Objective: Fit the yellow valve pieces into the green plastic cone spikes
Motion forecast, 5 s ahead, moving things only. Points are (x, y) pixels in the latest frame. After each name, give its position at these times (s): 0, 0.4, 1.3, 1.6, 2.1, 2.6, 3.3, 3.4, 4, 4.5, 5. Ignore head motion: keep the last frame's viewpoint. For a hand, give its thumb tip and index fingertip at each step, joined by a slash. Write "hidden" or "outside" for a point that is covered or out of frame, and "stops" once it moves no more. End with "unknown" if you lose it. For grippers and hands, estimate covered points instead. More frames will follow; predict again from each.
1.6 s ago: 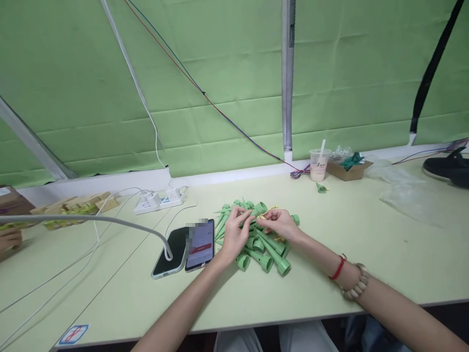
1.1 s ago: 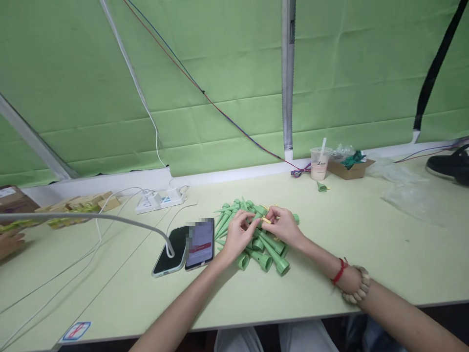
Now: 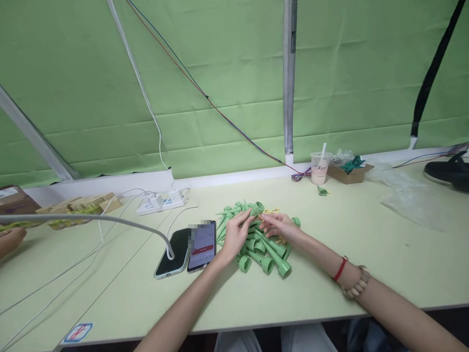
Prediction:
green plastic cone spike: (255, 210) (256, 212) (257, 210) (258, 212) (257, 212) (256, 212) (255, 214) (256, 215) (257, 213) (288, 223) (288, 223)
yellow valve piece: (260, 218) (263, 217) (262, 215) (264, 218) (263, 217) (260, 218) (264, 218) (266, 218) (275, 211) hidden hidden
left hand: (253, 217)/(255, 209) (256, 219)/(257, 211) (253, 217)/(256, 210) (253, 217)/(255, 212) (253, 220)/(253, 213) (253, 219)/(253, 212) (255, 221)/(253, 216) (256, 221)/(253, 217) (254, 219)/(256, 214) (259, 228)/(262, 224) (272, 243)/(275, 241)
right hand: (262, 214)/(259, 220) (259, 221)/(266, 222) (261, 217)/(260, 220) (263, 220)/(268, 223) (265, 221)/(265, 225) (261, 215)/(258, 220) (261, 220)/(263, 221) (264, 221)/(265, 222) (269, 212)/(272, 212) (295, 201)/(300, 194) (304, 198)/(315, 186)

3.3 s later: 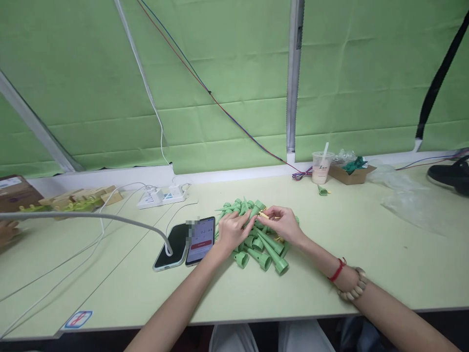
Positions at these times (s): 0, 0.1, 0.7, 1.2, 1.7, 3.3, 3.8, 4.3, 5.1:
green plastic cone spike: (254, 211) (255, 212) (256, 211) (286, 221) stops
green plastic cone spike: (322, 191) (322, 191) (322, 191) (322, 191) (319, 188) (327, 214) (329, 214) (320, 214) (269, 189)
yellow valve piece: (263, 215) (264, 216) (273, 209) hidden hidden hidden hidden hidden hidden
left hand: (253, 218)/(252, 213) (254, 218)/(252, 214) (252, 217)/(254, 211) (258, 225)/(260, 221) (269, 240)/(273, 238) unknown
right hand: (260, 217)/(261, 218) (263, 218)/(263, 220) (268, 210)/(271, 210) (295, 200)/(300, 193) (303, 198)/(315, 186) (324, 218)/(323, 211) (324, 218)/(323, 211) (313, 215)/(309, 209) (272, 191)/(267, 193)

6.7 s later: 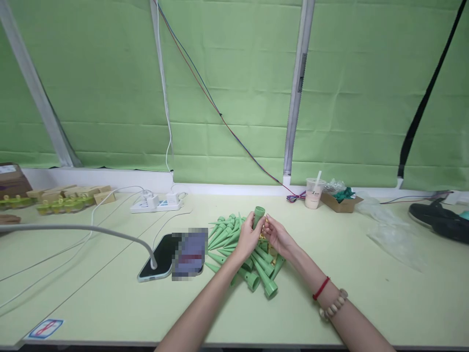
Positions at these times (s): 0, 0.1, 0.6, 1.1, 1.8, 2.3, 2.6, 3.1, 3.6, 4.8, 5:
left hand: (265, 217)/(264, 220) (265, 218)/(264, 222) (260, 214)/(254, 228) (259, 213)/(261, 224) (261, 213)/(259, 225) (259, 214)/(260, 225) (259, 214)/(259, 225) (259, 214)/(259, 226) (253, 211)/(254, 223) (264, 215)/(264, 225) (263, 214)/(265, 222)
right hand: (267, 216)/(266, 221) (266, 217)/(266, 222) (260, 226)/(264, 225) (262, 223)/(261, 218) (264, 221)/(263, 221) (264, 221)/(263, 218) (264, 221)/(262, 219) (263, 222)/(261, 218) (269, 220)/(269, 224) (269, 218)/(265, 226) (267, 221)/(265, 224)

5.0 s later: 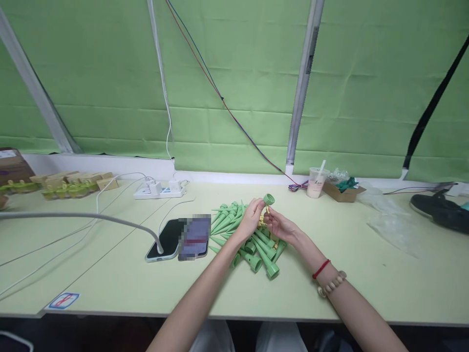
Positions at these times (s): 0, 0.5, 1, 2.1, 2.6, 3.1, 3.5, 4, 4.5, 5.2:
right hand: (268, 208)/(267, 211) (263, 213)/(265, 217) (264, 209)/(264, 213) (264, 211)/(267, 209) (263, 208)/(259, 211) (266, 213)/(272, 217) (263, 209)/(263, 210) (262, 216)/(268, 216) (263, 209)/(260, 209) (263, 210)/(267, 212)

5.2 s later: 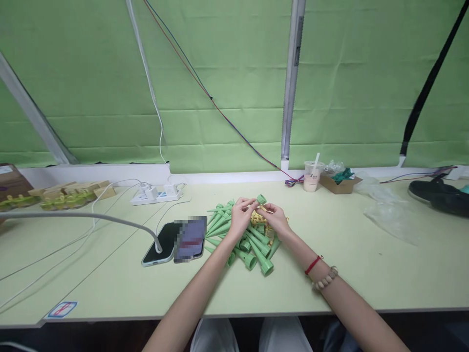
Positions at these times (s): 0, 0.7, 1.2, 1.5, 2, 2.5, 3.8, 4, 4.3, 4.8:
right hand: (256, 208)/(261, 210) (257, 207)/(253, 213) (254, 211)/(256, 212) (256, 208)/(252, 214) (257, 212)/(262, 212) (256, 211)/(263, 214) (257, 208)/(264, 211) (257, 207)/(266, 210) (257, 206)/(260, 208) (256, 208)/(253, 209)

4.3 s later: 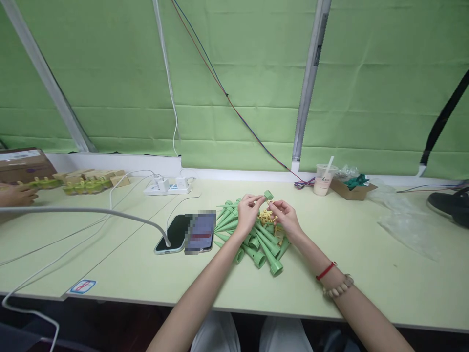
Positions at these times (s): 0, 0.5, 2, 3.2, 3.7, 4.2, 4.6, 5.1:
green plastic cone spike: (267, 197) (266, 198) (261, 203) (273, 215) (276, 217) (301, 196) (291, 203) (263, 196)
left hand: (265, 197)/(265, 197) (266, 198)/(265, 197) (260, 204)/(261, 202) (274, 248)/(279, 228) (297, 254)/(296, 253) (291, 233)/(289, 230) (278, 215)/(280, 200) (263, 202)/(261, 192)
right hand: (269, 204)/(271, 207) (267, 206)/(263, 207) (271, 208)/(269, 206) (278, 209)/(279, 212) (274, 216)/(278, 222) (303, 194)/(299, 196) (282, 202)/(283, 199) (283, 203)/(281, 201)

